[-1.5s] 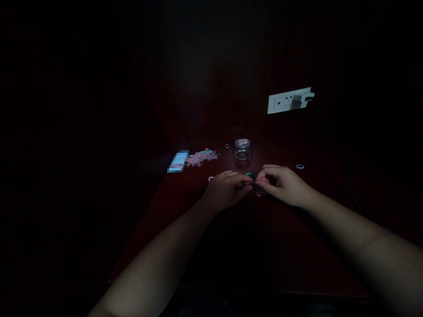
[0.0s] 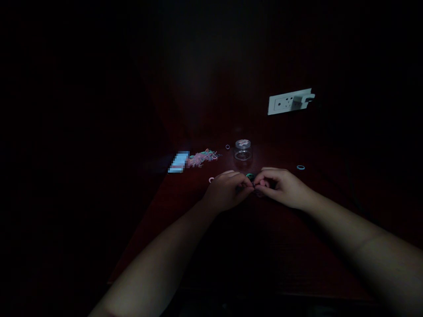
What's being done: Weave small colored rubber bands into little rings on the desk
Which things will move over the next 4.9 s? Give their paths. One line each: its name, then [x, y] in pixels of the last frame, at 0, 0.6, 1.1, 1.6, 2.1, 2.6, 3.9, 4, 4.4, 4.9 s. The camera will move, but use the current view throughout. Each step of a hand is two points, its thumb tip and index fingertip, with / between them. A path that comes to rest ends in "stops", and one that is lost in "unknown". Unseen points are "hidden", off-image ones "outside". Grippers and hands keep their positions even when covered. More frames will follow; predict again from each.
right hand: [256, 187]/[255, 188] [257, 187]/[259, 191] [258, 187]/[259, 190] [259, 186]/[259, 189] [260, 187]/[262, 190] [261, 187]/[261, 190] [269, 187]/[269, 191] [268, 188]/[268, 192] stops

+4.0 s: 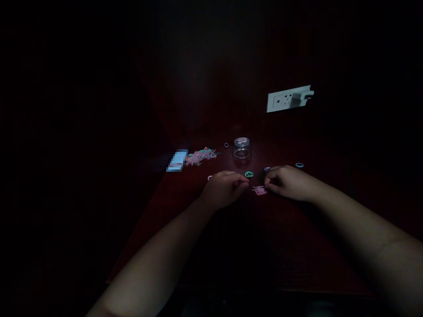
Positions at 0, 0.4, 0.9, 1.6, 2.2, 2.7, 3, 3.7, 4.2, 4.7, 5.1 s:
small pale yellow rubber band: hidden hidden hidden hidden hidden hidden hidden hidden [196, 166] [216, 165] [252, 187]
left hand: [247, 185]/[248, 184] [246, 184]/[248, 184] [247, 183]/[248, 185] [248, 185]/[249, 183] [248, 189]/[249, 189] [209, 165]/[211, 164] [193, 169]/[195, 164] [197, 170]/[200, 165] [196, 166]/[198, 164] [215, 167]/[216, 167] [249, 190]/[251, 190]
right hand: [267, 185]/[267, 190] [266, 186]/[266, 190] [265, 187]/[265, 190] [262, 185]/[264, 190] [260, 186]/[262, 190] [264, 187]/[264, 191] [264, 188]/[264, 191] [263, 184]/[266, 190] [262, 184]/[266, 190] [259, 186]/[258, 189] [255, 187]/[255, 190]

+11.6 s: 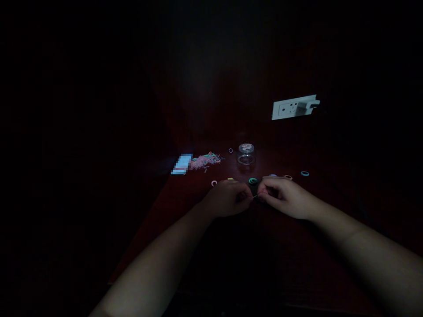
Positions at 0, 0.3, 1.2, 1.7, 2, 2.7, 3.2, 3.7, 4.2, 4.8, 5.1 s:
small pale yellow rubber band: [255, 195] [255, 193] [253, 196] [252, 194] [252, 193] [251, 197] [228, 193] [209, 197] hidden hidden hidden
left hand: [250, 200]/[250, 200] [246, 198]/[247, 199] [249, 198]/[249, 198] [244, 197]/[245, 197] [245, 197]/[246, 198] [244, 200]/[245, 201] [223, 197]/[225, 198] [207, 199]/[209, 197] [208, 195]/[210, 193] [210, 205]/[214, 202] [209, 189]/[209, 187]

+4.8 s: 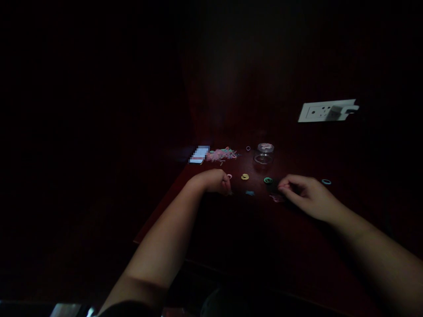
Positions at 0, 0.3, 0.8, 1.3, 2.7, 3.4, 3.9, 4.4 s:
small pastel rubber band: hidden hidden hidden [234, 166] [273, 187] stops
left hand: [225, 196]/[229, 194] [225, 182]/[224, 180] [219, 169]/[224, 165] [233, 168]/[233, 168] [269, 188]/[272, 186] [270, 188]/[270, 186] [270, 190]/[271, 185] [270, 190]/[269, 189]

